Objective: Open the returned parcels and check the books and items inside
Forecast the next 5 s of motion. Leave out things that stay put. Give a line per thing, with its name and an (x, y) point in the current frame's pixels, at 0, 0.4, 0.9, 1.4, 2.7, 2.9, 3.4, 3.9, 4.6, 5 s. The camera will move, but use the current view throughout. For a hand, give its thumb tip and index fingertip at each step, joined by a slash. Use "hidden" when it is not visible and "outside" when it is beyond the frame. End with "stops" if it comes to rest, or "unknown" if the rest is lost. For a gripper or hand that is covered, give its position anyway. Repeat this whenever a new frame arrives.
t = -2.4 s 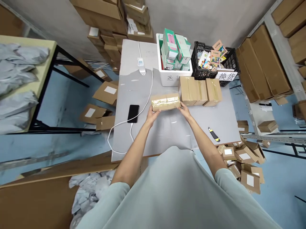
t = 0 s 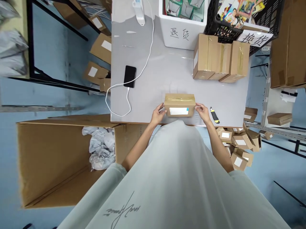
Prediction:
small taped cardboard box: (179, 105) (180, 97) (180, 102) (178, 106) (178, 104) (178, 103) (177, 110) (178, 106) stops
left hand: (167, 111)/(165, 103) (169, 102)/(167, 98) (168, 111)/(166, 106) (165, 107)/(164, 103) (166, 107)/(164, 104) (166, 107)/(166, 107) (164, 112)/(163, 109) (167, 107)/(164, 105) (165, 113)/(164, 109) (165, 110)/(164, 105)
right hand: (194, 107)/(194, 104) (191, 102)/(192, 99) (192, 110)/(191, 106) (190, 106)/(191, 105) (188, 104)/(189, 104) (190, 105)/(189, 106) (192, 110)/(192, 108) (191, 105)/(192, 105) (192, 113)/(191, 110) (188, 110)/(189, 106)

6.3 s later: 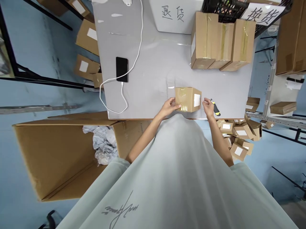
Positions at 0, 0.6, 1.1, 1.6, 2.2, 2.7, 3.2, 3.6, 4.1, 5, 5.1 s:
small taped cardboard box: (188, 99) (185, 90) (176, 95) (171, 97) stops
black and yellow utility knife: (216, 107) (216, 107) (216, 107) (216, 107) (202, 100) (166, 100) (163, 99) (161, 99) (174, 99) (197, 99) (194, 101)
left hand: (181, 106)/(178, 99) (174, 102)/(174, 94) (164, 105)/(164, 105) (158, 100)/(156, 97) (161, 103)/(157, 96) (162, 104)/(158, 95) (162, 105)/(160, 95) (162, 105)/(159, 95) (161, 105)/(157, 95) (164, 103)/(158, 95) (164, 101)/(157, 92)
right hand: (201, 99)/(202, 98) (188, 107)/(186, 103) (188, 89)/(190, 84) (200, 102)/(200, 100) (202, 102)/(200, 99) (165, 103)/(166, 100) (163, 99)/(165, 99) (158, 100)/(162, 98) unknown

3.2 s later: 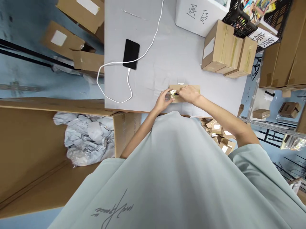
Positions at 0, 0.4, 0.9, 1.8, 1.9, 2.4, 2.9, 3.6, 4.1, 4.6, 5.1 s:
black and yellow utility knife: (181, 94) (180, 93) (192, 95) (212, 98) (209, 99) (201, 100) (188, 95) (186, 94) (205, 94) (210, 97) (208, 102)
left hand: (175, 100)/(172, 89) (175, 100)/(171, 90) (175, 99)/(169, 89) (176, 98)/(170, 89) (177, 96)/(170, 86) (179, 93)/(174, 84) (174, 90)/(174, 85) (174, 90)/(173, 85) (174, 90)/(172, 85) (174, 92)/(172, 85) (187, 94)/(189, 87)

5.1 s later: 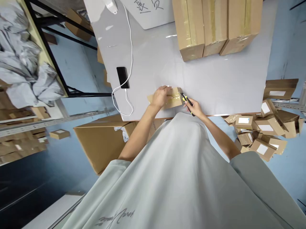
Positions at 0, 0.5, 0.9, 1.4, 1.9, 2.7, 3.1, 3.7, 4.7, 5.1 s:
small taped cardboard box: (165, 98) (165, 98) (165, 98) (166, 99) (166, 101) (165, 101) (165, 101) (165, 101) (163, 94) (165, 91)
black and yellow utility knife: (187, 102) (185, 98) (185, 98) (185, 97) (187, 104) (188, 105) (186, 105) (194, 111) (185, 99) (190, 101)
left hand: (171, 97)/(172, 87) (170, 97)/(170, 88) (170, 97)/(169, 87) (172, 98)/(171, 89) (173, 102)/(173, 93) (177, 109)/(175, 101) (177, 109)/(175, 102) (175, 109)/(175, 102) (165, 95)/(165, 87) (174, 93)/(176, 84)
right hand: (184, 100)/(184, 103) (181, 97)/(181, 96) (182, 98)/(180, 94) (183, 99)/(181, 97) (186, 107)/(183, 106) (185, 107)/(183, 105) (182, 107)/(181, 106) (188, 110)/(191, 112) (180, 96)/(182, 98) (186, 99)/(187, 101)

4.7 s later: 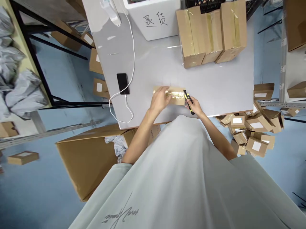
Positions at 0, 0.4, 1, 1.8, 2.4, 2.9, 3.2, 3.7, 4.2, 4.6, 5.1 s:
small taped cardboard box: (169, 96) (169, 94) (168, 95) (169, 95) (168, 97) (168, 101) (168, 102) (168, 104) (171, 101) (173, 102) (178, 96)
black and yellow utility knife: (189, 101) (197, 101) (195, 96) (195, 94) (195, 102) (196, 109) (194, 110) (192, 109) (209, 99) (207, 104) (207, 104)
left hand: (172, 97)/(171, 89) (178, 96)/(180, 87) (179, 94)/(176, 88) (180, 93)/(177, 89) (177, 89)/(176, 89) (176, 89)/(175, 92) (176, 94)/(179, 93) (179, 113)/(180, 109) (183, 110)/(186, 111) (167, 107)/(156, 101) (173, 102)/(161, 93)
right hand: (185, 97)/(186, 100) (190, 99)/(190, 102) (185, 97)/(184, 95) (185, 98)/(183, 96) (188, 105)/(185, 104) (191, 112)/(187, 110) (190, 112)/(187, 110) (190, 112)/(187, 110) (210, 103)/(210, 97) (187, 103)/(189, 92) (183, 101)/(190, 88)

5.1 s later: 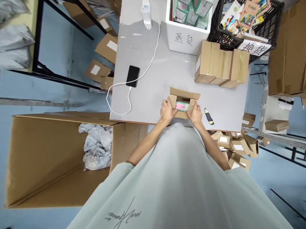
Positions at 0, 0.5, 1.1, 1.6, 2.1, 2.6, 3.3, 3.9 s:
green and pink product box: (182, 106) (182, 106) (184, 108) (183, 106) (184, 105) (184, 103) (151, 79) (156, 96)
left hand: (178, 108)/(169, 97) (162, 105)/(158, 95) (174, 108)/(179, 103) (175, 105)/(178, 104) (175, 107)/(181, 101) (175, 106)/(180, 100) (152, 91)/(144, 84) (168, 102)/(162, 94)
right hand: (186, 110)/(195, 100) (196, 110)/(198, 103) (191, 110)/(190, 107) (188, 110)/(188, 101) (188, 110)/(189, 101) (190, 109)/(190, 100) (185, 100)/(185, 90) (198, 105)/(204, 99)

